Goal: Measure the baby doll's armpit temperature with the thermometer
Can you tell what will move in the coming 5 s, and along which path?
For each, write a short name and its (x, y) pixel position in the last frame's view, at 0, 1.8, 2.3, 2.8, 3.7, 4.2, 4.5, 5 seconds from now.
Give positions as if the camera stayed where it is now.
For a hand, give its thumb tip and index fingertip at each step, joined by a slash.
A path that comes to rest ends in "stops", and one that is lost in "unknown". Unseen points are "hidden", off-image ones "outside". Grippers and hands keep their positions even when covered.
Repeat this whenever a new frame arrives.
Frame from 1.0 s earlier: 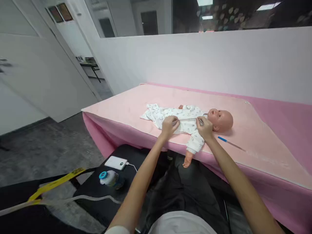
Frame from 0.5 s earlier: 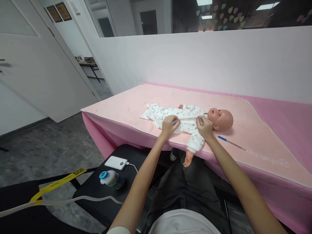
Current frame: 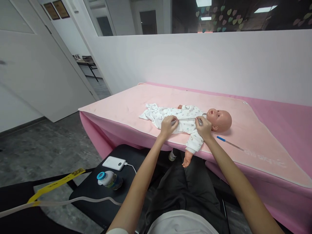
thermometer with blue tip: (230, 143) (230, 143) (230, 143) (230, 143) (230, 143) (231, 144) (232, 134) hidden
baby doll in white patterned onesie: (187, 121) hidden (200, 126) (190, 123) (186, 121) stops

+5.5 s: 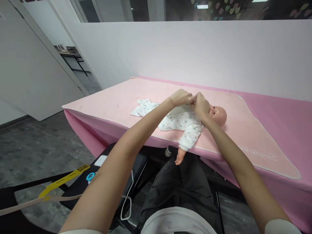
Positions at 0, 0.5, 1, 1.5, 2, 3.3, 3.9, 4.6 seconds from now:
left hand: (190, 100)/(190, 101) (165, 103)/(167, 104) (184, 103)/(185, 101) (181, 103)/(181, 102) (180, 107)/(179, 109) stops
right hand: (193, 101)/(194, 98) (198, 114)/(197, 117) (219, 104)/(215, 105) (222, 105)/(217, 108) (222, 108)/(220, 110) (226, 107)/(219, 111) (229, 106)/(220, 109) (227, 107)/(216, 110)

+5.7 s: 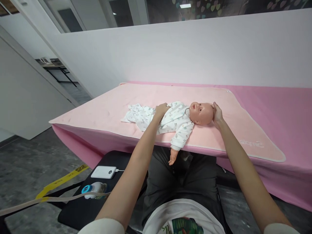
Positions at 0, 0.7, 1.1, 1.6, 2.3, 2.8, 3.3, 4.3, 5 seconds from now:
thermometer with blue tip: hidden hidden hidden hidden hidden (177, 99) (174, 104) (209, 131) (209, 131)
left hand: (169, 108)/(168, 109) (168, 106)/(169, 101) (184, 119)/(186, 112) (174, 102)/(174, 100) (173, 103)/(175, 101) (174, 103)/(175, 102) (174, 105)/(175, 104) (174, 106)/(176, 104) (179, 108)/(177, 101)
right hand: (213, 101)/(205, 106) (211, 103)/(202, 106) (211, 103)/(207, 108) (212, 105)/(207, 104) (178, 107)/(177, 111) (193, 98)/(190, 104) (187, 102)/(186, 102) (179, 116)/(176, 113) (184, 115)/(180, 111)

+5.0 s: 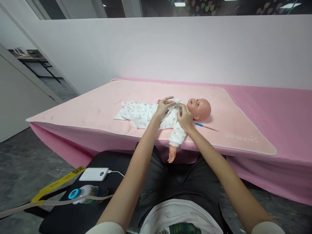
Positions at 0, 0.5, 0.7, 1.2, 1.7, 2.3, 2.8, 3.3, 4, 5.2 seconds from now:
left hand: (177, 104)/(174, 97) (176, 106)/(174, 99) (178, 109)/(178, 105) (178, 108)/(177, 103) (178, 106)/(177, 104) (178, 108)/(176, 104) (178, 109)/(177, 105) (177, 110)/(177, 105) (178, 112)/(178, 101) (170, 107)/(170, 102)

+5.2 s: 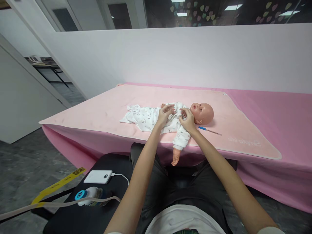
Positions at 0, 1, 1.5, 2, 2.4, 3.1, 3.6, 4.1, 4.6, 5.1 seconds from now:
left hand: (174, 111)/(174, 106) (170, 117)/(174, 114) (169, 117)/(174, 114) (171, 120)/(174, 116) (172, 118)/(173, 117) stops
right hand: (182, 117)/(179, 111) (176, 117)/(175, 116) stops

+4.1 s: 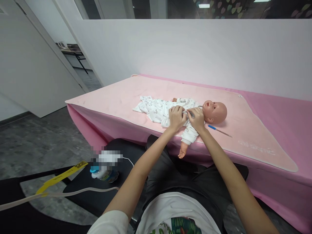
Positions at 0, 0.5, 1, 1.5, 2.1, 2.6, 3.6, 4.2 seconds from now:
left hand: (183, 113)/(185, 112) (183, 112)/(184, 113) (182, 111)/(184, 113) (182, 111)/(184, 113) (182, 113)/(183, 113) (184, 112)/(185, 112) (164, 110)/(170, 111) (171, 115)/(174, 114)
right hand: (187, 112)/(186, 113) (187, 111)/(186, 113) (187, 111)/(187, 113) (187, 111)/(188, 113) (188, 111)/(187, 113) (188, 110)/(189, 112) (175, 115)/(174, 115) (176, 114)/(174, 113)

